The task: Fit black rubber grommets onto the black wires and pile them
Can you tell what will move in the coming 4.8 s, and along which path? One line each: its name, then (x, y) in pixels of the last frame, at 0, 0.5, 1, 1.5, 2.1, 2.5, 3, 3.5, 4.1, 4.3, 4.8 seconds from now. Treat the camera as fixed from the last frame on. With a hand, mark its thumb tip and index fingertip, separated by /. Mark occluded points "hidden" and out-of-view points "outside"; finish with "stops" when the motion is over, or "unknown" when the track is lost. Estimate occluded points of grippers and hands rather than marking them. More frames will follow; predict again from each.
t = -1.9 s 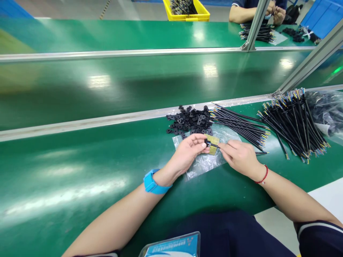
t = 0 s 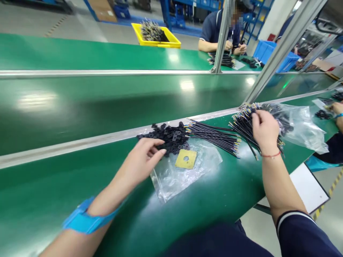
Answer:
black wire with colored tips: hidden hidden (215, 136) (218, 160) (212, 156) (213, 156) (213, 159) (213, 162) (214, 166) (214, 163) (251, 135)
black rubber grommet: hidden hidden (160, 150) (176, 151) (180, 154) (182, 156) (181, 155) (188, 160) (193, 166) (194, 160) (237, 121)
left hand: (167, 151)/(166, 145) (162, 152)/(163, 149) (162, 152)/(163, 151) (174, 154)/(176, 152) (181, 156)/(181, 153) (182, 156)/(183, 154) (181, 156)/(183, 152) (189, 162)/(187, 161) (193, 169)/(196, 163) (193, 167)/(190, 159) (179, 160)/(180, 151)
right hand: (251, 118)/(249, 117) (252, 117)/(253, 114) (206, 134)/(204, 134) (209, 160)/(201, 158) (206, 156)/(197, 156) (206, 155)/(198, 154) (203, 160)/(197, 158) (200, 162)/(197, 162) (196, 165)/(203, 175) (197, 164)/(196, 165) (237, 125)/(235, 127)

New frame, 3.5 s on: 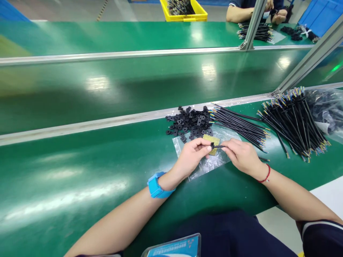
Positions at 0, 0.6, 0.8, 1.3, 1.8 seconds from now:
black wire with colored tips: (237, 151) (238, 155) (239, 153) (289, 127) (312, 121)
black rubber grommet: (212, 146) (217, 152) (218, 147) (273, 108) (306, 103)
left hand: (213, 147)/(210, 146) (216, 155)/(220, 150) (218, 153)/(214, 144) (203, 144)/(204, 135) (187, 143)/(188, 144)
right hand: (223, 149)/(220, 148) (219, 152)/(225, 162) (221, 150)/(219, 151) (273, 114)/(268, 115) (304, 104)/(302, 102)

